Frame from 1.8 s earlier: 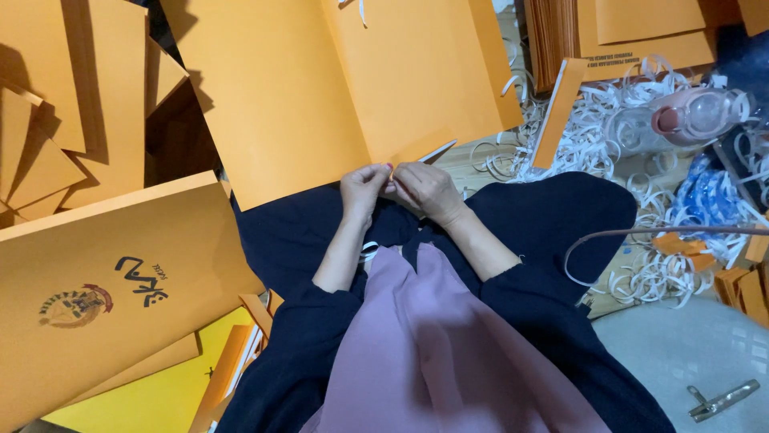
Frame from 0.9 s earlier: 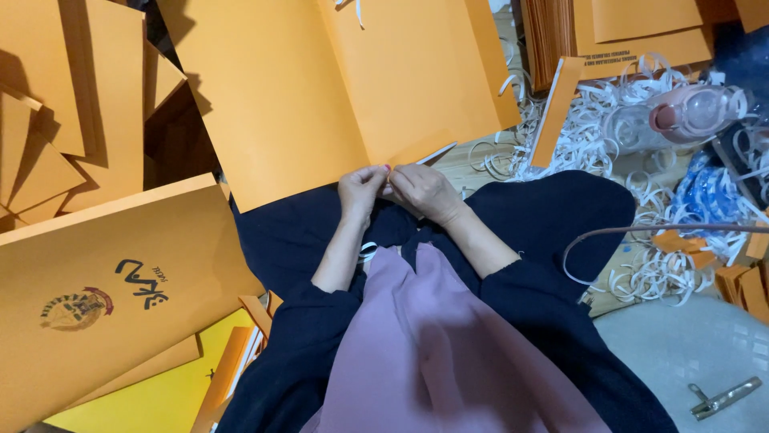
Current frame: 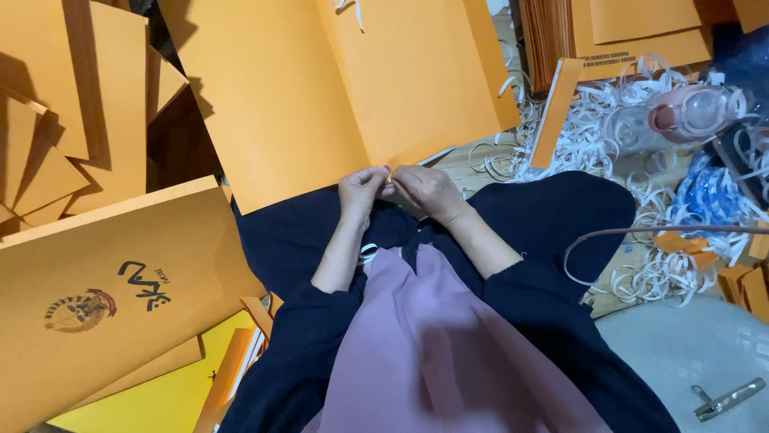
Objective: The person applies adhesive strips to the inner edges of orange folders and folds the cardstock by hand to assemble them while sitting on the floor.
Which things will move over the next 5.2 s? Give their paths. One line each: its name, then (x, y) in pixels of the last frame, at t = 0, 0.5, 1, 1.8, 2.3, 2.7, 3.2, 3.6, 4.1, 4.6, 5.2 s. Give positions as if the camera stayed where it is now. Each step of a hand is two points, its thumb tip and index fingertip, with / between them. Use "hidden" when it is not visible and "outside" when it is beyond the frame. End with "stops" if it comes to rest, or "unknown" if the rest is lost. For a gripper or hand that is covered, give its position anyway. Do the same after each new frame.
orange adhesive cardstock strip: (422, 152) (422, 152) (422, 152) (428, 156) (429, 153) (427, 154) (429, 152) (365, 116) (383, 94) (446, 63) (427, 129)
white tape backing strip: (436, 155) (437, 157) (438, 157) (442, 160) (444, 155) (440, 157) (444, 154) (610, 103) hidden hidden hidden
left hand: (387, 168)/(387, 168) (387, 167)/(388, 170) (389, 167)/(388, 169) (389, 172)/(388, 172) (389, 169)/(389, 170) (388, 171)/(387, 171) (389, 169)/(388, 170) (316, 155)/(318, 157) (388, 152)/(378, 159) (436, 166)/(424, 144) (388, 152)/(380, 150)
right hand: (394, 181)/(395, 180) (393, 181)/(394, 178) (397, 181)/(398, 178) (394, 184)/(401, 185) (401, 181)/(403, 179) (394, 185)/(398, 182) (404, 172)/(407, 174) (641, 132)/(641, 136) (466, 181)/(474, 161) (505, 89)/(511, 89) (474, 119)/(477, 115)

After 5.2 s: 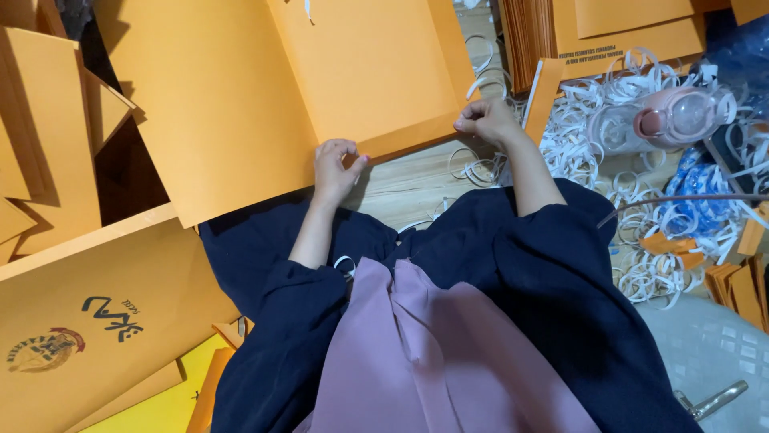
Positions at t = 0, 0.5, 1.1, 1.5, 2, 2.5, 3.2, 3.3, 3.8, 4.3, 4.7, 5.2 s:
left hand: (366, 162)/(358, 161) (359, 163)/(354, 162) (359, 166)/(352, 170) (359, 165)/(352, 169) (357, 165)/(351, 170) (357, 166)/(352, 169) (357, 165)/(352, 169) (357, 165)/(352, 169) (358, 166)/(353, 169) (358, 166)/(352, 169) (355, 168)/(332, 149) (387, 175)/(390, 162)
right hand: (454, 124)/(458, 121) (445, 130)/(452, 129) (442, 130)/(447, 131) (443, 130)/(447, 132) (441, 130)/(447, 133) (442, 130)/(447, 132) (440, 132)/(448, 132) (440, 131)/(448, 132) (442, 130)/(448, 131) (441, 129)/(447, 131) (442, 129)/(446, 131) (413, 166)/(409, 151)

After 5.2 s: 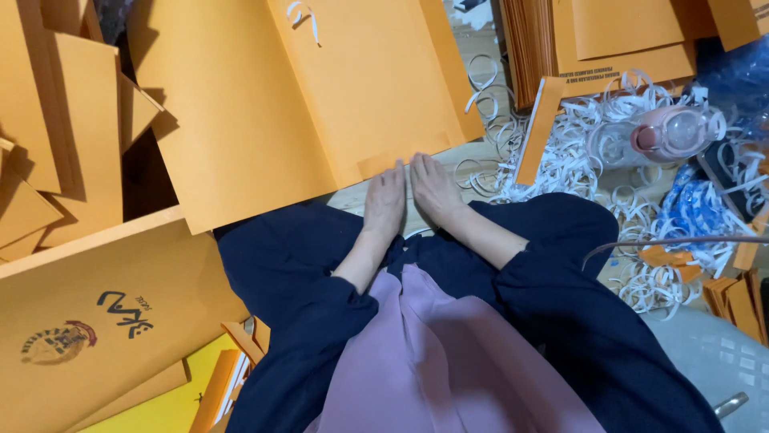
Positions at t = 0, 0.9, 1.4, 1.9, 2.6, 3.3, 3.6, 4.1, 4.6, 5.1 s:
orange printed folder: (306, 94) (329, 95) (342, 109) (376, 76) (380, 49) stops
orange adhesive cardstock strip: (538, 130) (538, 130) (538, 130) (538, 130) (537, 131) (376, 141) (376, 161) (383, 147) (371, 147) (368, 153)
white tape backing strip: hidden hidden hidden hidden hidden (374, 132) (380, 156) (389, 151) (368, 160) (384, 158)
left hand: (393, 182)/(396, 170) (334, 163)/(315, 164) unknown
right hand: (418, 174)/(415, 160) (451, 166)/(458, 158) (510, 51)/outside (501, 72)/(532, 59) (526, 137)/(551, 129) (385, 147)/(395, 146) (361, 152)/(368, 145) (411, 122)/(414, 125) (363, 162)/(368, 156) (339, 178)/(340, 176)

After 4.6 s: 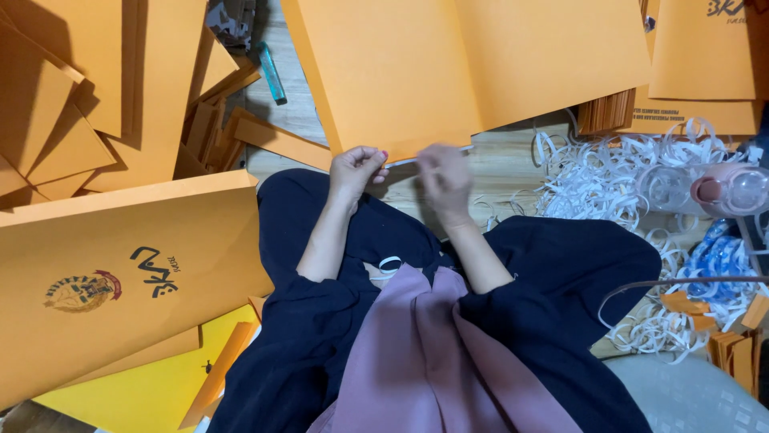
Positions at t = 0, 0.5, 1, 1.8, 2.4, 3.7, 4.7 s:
orange adhesive cardstock strip: (427, 142) (420, 148) (420, 128) (399, 149) (385, 150) (381, 140) (421, 115)
white tape backing strip: (421, 155) (439, 156) (564, 132) hidden hidden hidden hidden
white tape backing strip: hidden hidden (443, 125) (421, 160) (401, 159) (557, 152) hidden
left hand: (383, 151)/(382, 153) (386, 155)/(386, 157) (370, 146)/(370, 150) (407, 155)/(404, 157) (400, 156)/(397, 154) (381, 152)/(371, 149) (371, 134)/(360, 119)
right hand: (420, 157)/(427, 151) (392, 169)/(392, 166) (572, 142)/(573, 138) (436, 167)/(428, 142) (409, 160)/(410, 158) (552, 153)/(567, 150) (469, 127)/(476, 125)

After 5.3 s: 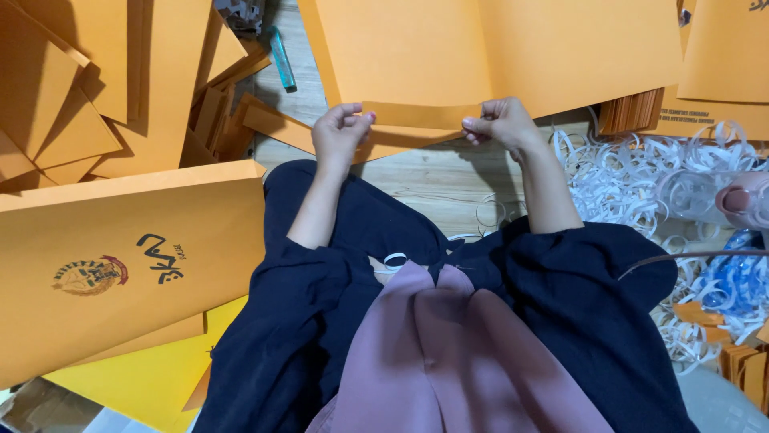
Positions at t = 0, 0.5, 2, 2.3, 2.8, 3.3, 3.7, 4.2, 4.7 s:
orange printed folder: (487, 42) (487, 42) (487, 42) (487, 42) (487, 42) (487, 42) (487, 42) (487, 42) (502, 21)
orange adhesive cardstock strip: (418, 117) (420, 130) (413, 135) (413, 135) (414, 134) (413, 130) (412, 135) (417, 138) (433, 132)
left hand: (372, 118)/(363, 110) (376, 146)/(370, 143) (370, 150)/(365, 148) (370, 152)/(365, 148) (371, 154)/(363, 146) (405, 165)/(409, 146) (403, 164)/(401, 151) (378, 164)/(359, 136) (373, 125)/(365, 109)
right hand: (461, 123)/(470, 126) (466, 127)/(475, 123) (455, 134)/(468, 129) (455, 133)/(468, 129) (453, 134)/(466, 130) (451, 130)/(463, 109) (431, 160)/(427, 140) (469, 156)/(469, 137) (534, 110)/(561, 117)

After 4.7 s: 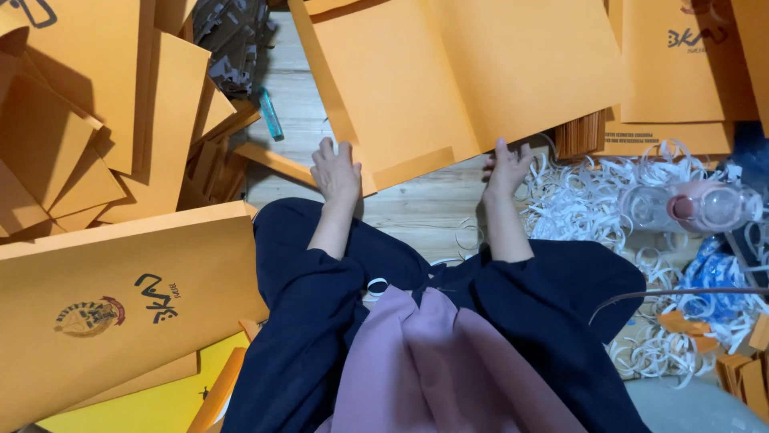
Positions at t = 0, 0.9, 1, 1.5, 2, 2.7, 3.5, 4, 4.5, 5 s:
orange printed folder: (457, 70) (390, 91) (391, 97) (410, 97) (413, 92) (444, 110) (325, 44) (77, 30) stops
orange adhesive cardstock strip: (412, 167) (409, 177) (409, 178) (407, 184) hidden hidden hidden hidden hidden hidden
orange printed folder: (757, 54) (757, 54) (757, 54) (757, 54) (757, 54) (757, 54) (757, 54) (757, 54) outside (655, 40)
left hand: (357, 164)/(348, 151) (338, 132)/(337, 132) (347, 133)/(339, 137) (353, 124)/(356, 104) (340, 104)/(344, 108) (384, 127)/(404, 110) (304, 137)/(282, 113) unknown
right hand: (501, 142)/(527, 146) (422, 174)/(409, 160) (427, 176)/(410, 162) (466, 170)/(454, 155) (433, 187)/(419, 169) (460, 116)/(502, 91) (520, 61)/(533, 32) (720, 96)/outside (703, 97)/(732, 111) (555, 109)/(539, 94)

